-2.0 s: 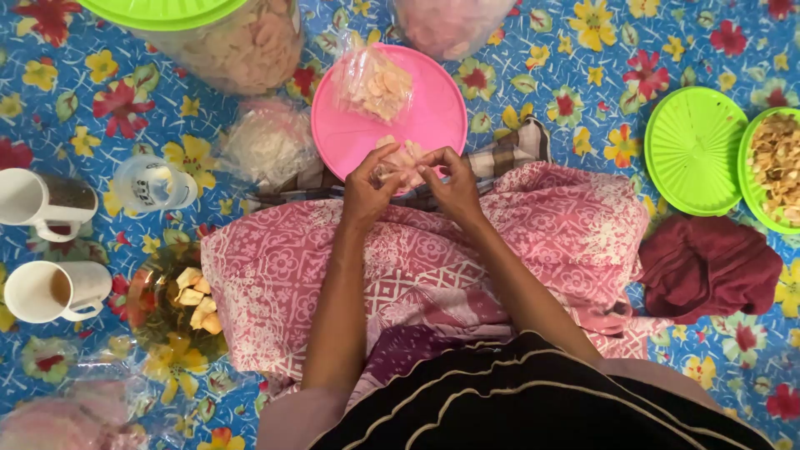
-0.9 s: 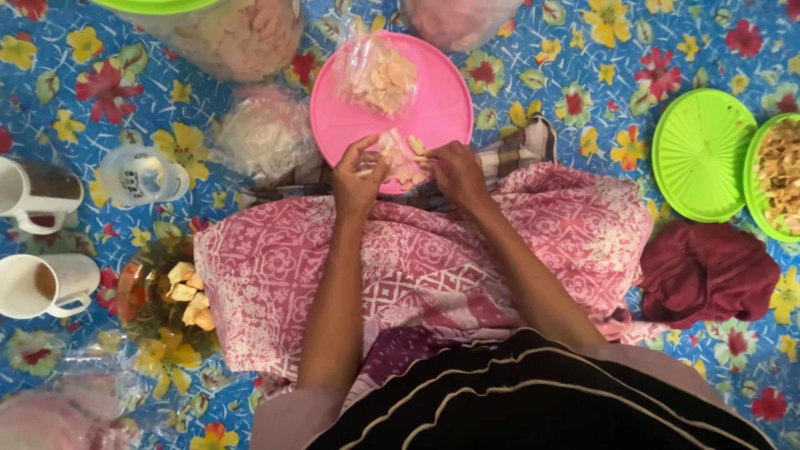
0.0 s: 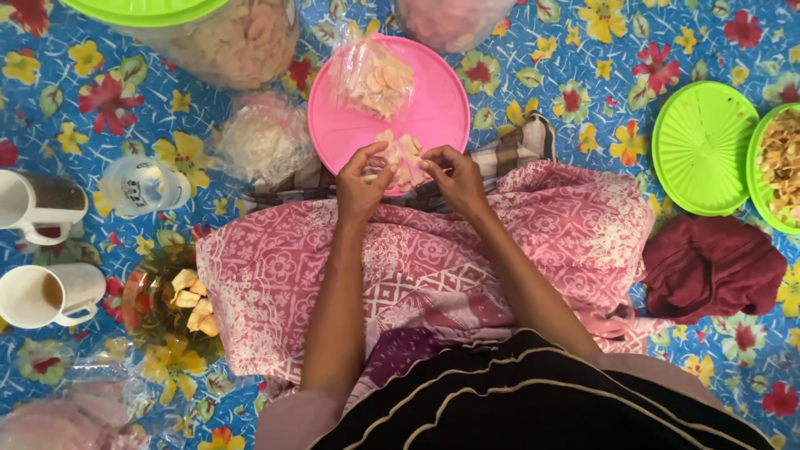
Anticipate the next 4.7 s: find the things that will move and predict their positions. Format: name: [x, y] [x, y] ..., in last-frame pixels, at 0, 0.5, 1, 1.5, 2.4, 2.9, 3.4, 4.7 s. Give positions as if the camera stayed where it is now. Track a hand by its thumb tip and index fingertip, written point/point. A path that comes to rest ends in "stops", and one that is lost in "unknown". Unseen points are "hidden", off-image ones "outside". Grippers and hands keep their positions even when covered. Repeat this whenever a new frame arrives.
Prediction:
small clear plastic bag: [398, 164] [398, 173] [399, 173] [397, 169] [385, 161] [390, 163] [404, 174] [433, 161]
left hand: [393, 167]/[383, 142] [393, 172]/[384, 148] [399, 176]/[387, 149] [403, 179]/[384, 139] [401, 166]/[383, 131] [403, 170]/[383, 132] [408, 177]/[396, 145] [422, 167]/[424, 150]
right hand: [419, 164]/[420, 158] [424, 170]/[426, 163] [410, 181]/[415, 168] [415, 177]/[417, 170] [441, 164]/[437, 156] [403, 172]/[407, 155] [426, 170]/[425, 162] [460, 179]/[461, 177]

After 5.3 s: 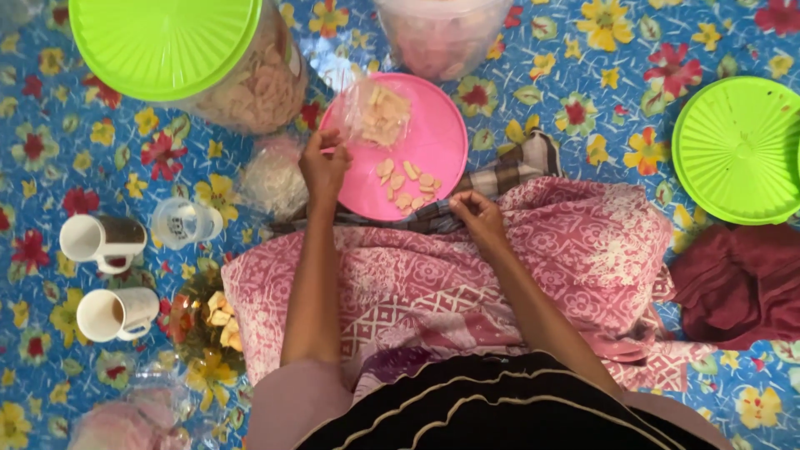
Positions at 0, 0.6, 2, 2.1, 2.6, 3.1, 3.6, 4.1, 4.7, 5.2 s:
small clear plastic bag: hidden hidden [401, 209] [401, 207] [404, 210] [401, 206] [419, 216] [418, 227] [424, 229] [417, 223]
left hand: [341, 148]/[335, 134] [291, 192]/[264, 176] [383, 206]/[383, 203] [382, 205]/[383, 202] [399, 217]/[378, 186] [391, 209]/[369, 180] [424, 225]/[420, 217] [409, 227]/[403, 227] [412, 228]/[411, 216] [424, 232]/[416, 212]
right hand: [449, 203]/[451, 201] [446, 207]/[449, 205] [413, 227]/[415, 215] [417, 222]/[419, 209] [424, 216]/[422, 207] [425, 219]/[425, 212] [422, 229]/[421, 225] [425, 232]/[433, 228] [448, 225]/[439, 227] [433, 227]/[425, 218]

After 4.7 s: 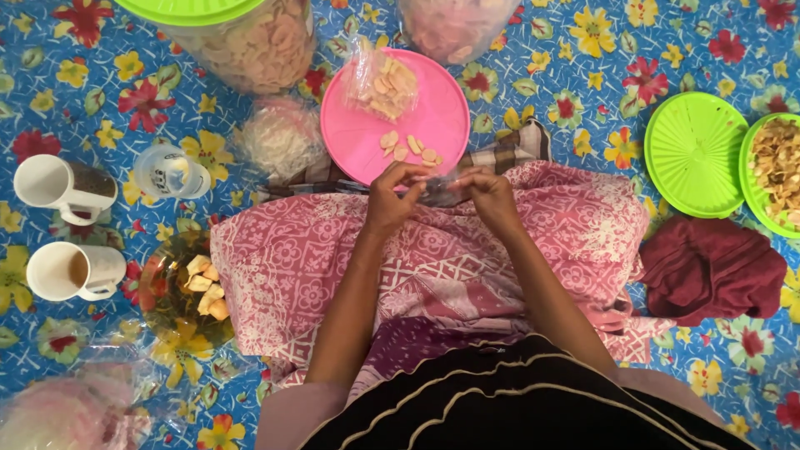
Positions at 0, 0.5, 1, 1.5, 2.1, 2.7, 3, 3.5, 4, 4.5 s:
small clear plastic bag: [438, 189] [430, 182] [396, 149] [405, 150] [419, 160] [427, 170] [429, 169] [419, 162] [380, 144] [393, 139]
pale chip slice: hidden hidden hidden hidden [440, 150] [427, 171] hidden hidden hidden hidden
left hand: [427, 185]/[429, 172] [439, 191]/[432, 169] [394, 151]/[380, 139] [402, 153]/[389, 140] [419, 164]/[408, 150] [430, 180]/[424, 162] [430, 179]/[424, 162] [420, 172]/[414, 155] [378, 147]/[361, 140] [395, 145]/[379, 134]
right hand: [458, 188]/[451, 188] [444, 189]/[437, 179] [445, 156]/[437, 147] [430, 160]/[431, 152] [443, 148]/[447, 142] [444, 168]/[441, 164] [431, 176]/[434, 163] [426, 166]/[431, 153] [439, 154]/[439, 145] [428, 169]/[430, 159]

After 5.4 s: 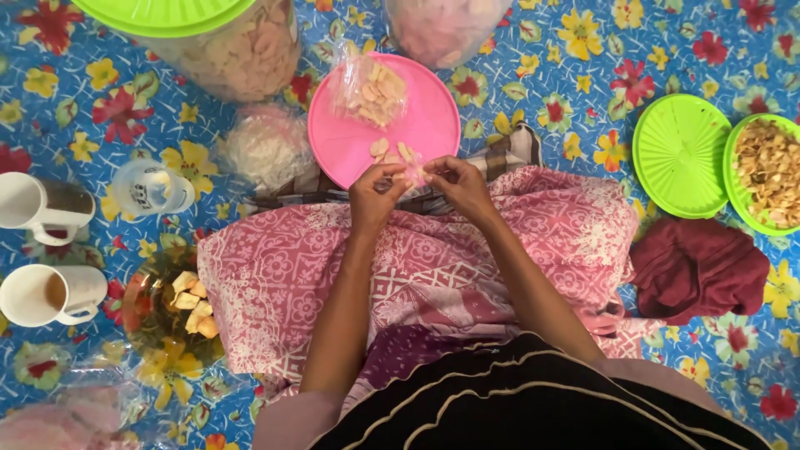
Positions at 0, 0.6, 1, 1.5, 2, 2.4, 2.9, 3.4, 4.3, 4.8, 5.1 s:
small clear plastic bag: [414, 176] [418, 183] [418, 179] [413, 172] [382, 157] [386, 158] [400, 167] [410, 176] [418, 190] [418, 200] [419, 199]
pale chip slice: [405, 153] [405, 153] [405, 153] [405, 153] [405, 153] [410, 154] [418, 157] [422, 170] hidden hidden hidden
left hand: [415, 182]/[407, 167] [422, 194]/[415, 176] [422, 189]/[417, 172] [416, 182]/[415, 165] [377, 163]/[365, 147] [385, 166]/[374, 150] [397, 179]/[392, 159] [410, 186]/[408, 164] [413, 197]/[403, 161] [419, 192]/[411, 173] [418, 185]/[416, 176]
right hand: [426, 181]/[428, 167] [420, 191]/[424, 177] [424, 183]/[425, 178] [417, 174]/[418, 164] [414, 156]/[411, 150] [402, 165]/[400, 148] [423, 154]/[429, 143] [431, 166]/[438, 160] [423, 200]/[425, 191] [427, 192]/[426, 189] [423, 193]/[424, 181]

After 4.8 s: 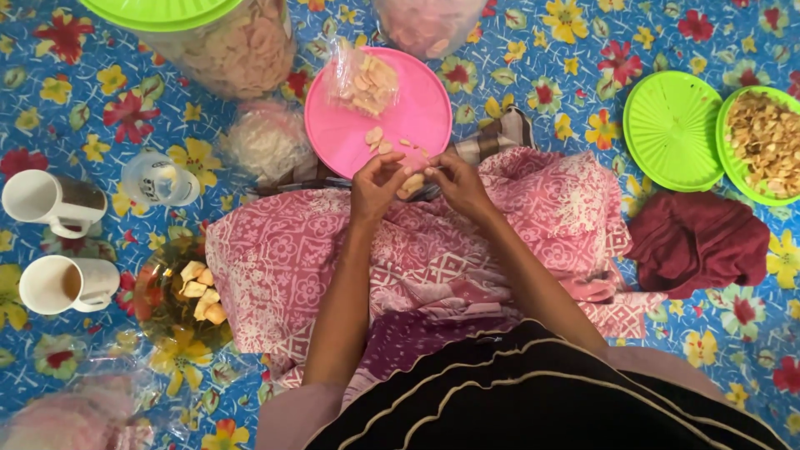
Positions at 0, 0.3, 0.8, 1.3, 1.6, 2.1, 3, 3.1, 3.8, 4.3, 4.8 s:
small clear plastic bag: [412, 180] [413, 179] [417, 181] [425, 177] [413, 94] hidden hidden hidden hidden hidden hidden
left hand: [413, 172]/[404, 154] [411, 165]/[409, 156] [417, 167]/[414, 162] [411, 168]/[409, 162] [391, 96]/[390, 96] [293, 130]/[289, 118] [277, 158]/[258, 146] [263, 151]/[257, 149] [266, 152]/[251, 150] [266, 154]/[247, 153] [254, 154]/[256, 158]
right hand: [421, 172]/[420, 170] [417, 174]/[417, 162] [424, 174]/[424, 170] [432, 162]/[435, 162] [443, 153]/[443, 145] [439, 161]/[439, 154] [432, 165]/[433, 158] [431, 165]/[432, 158] [432, 169]/[431, 161] stops

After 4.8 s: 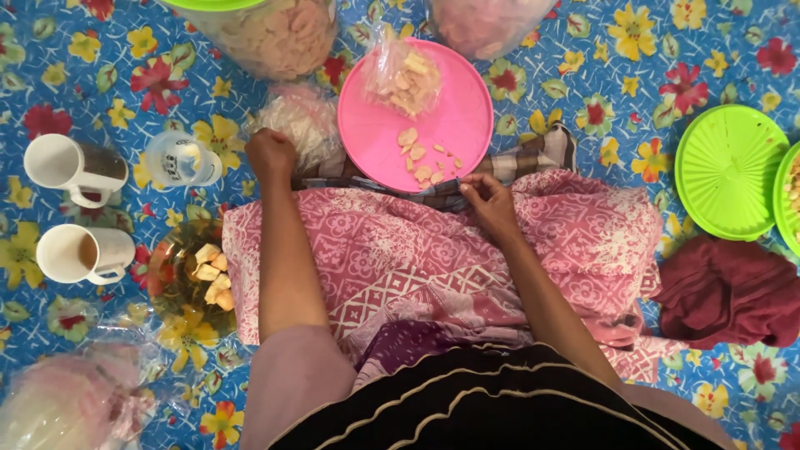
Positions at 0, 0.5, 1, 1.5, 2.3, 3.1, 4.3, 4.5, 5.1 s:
small clear plastic bag: hidden hidden [290, 129] [355, 138] [447, 177] [461, 169] [458, 196] [463, 191] [429, 155]
left hand: [277, 138]/[278, 142] [284, 133]/[280, 137] [282, 120]/[277, 125] [346, 138]/[327, 153] [433, 173]/[418, 141] [460, 177]/[458, 170] [452, 187]/[453, 182] [451, 192]/[453, 176] [425, 162]/[417, 149]
right hand: [460, 187]/[461, 179] [460, 184]/[461, 175] [461, 184]/[462, 175] [464, 180]/[463, 173] [464, 180]/[466, 180] [463, 173]/[463, 172] [480, 194]/[469, 195] [486, 197]/[477, 196] [460, 159]/[454, 147]

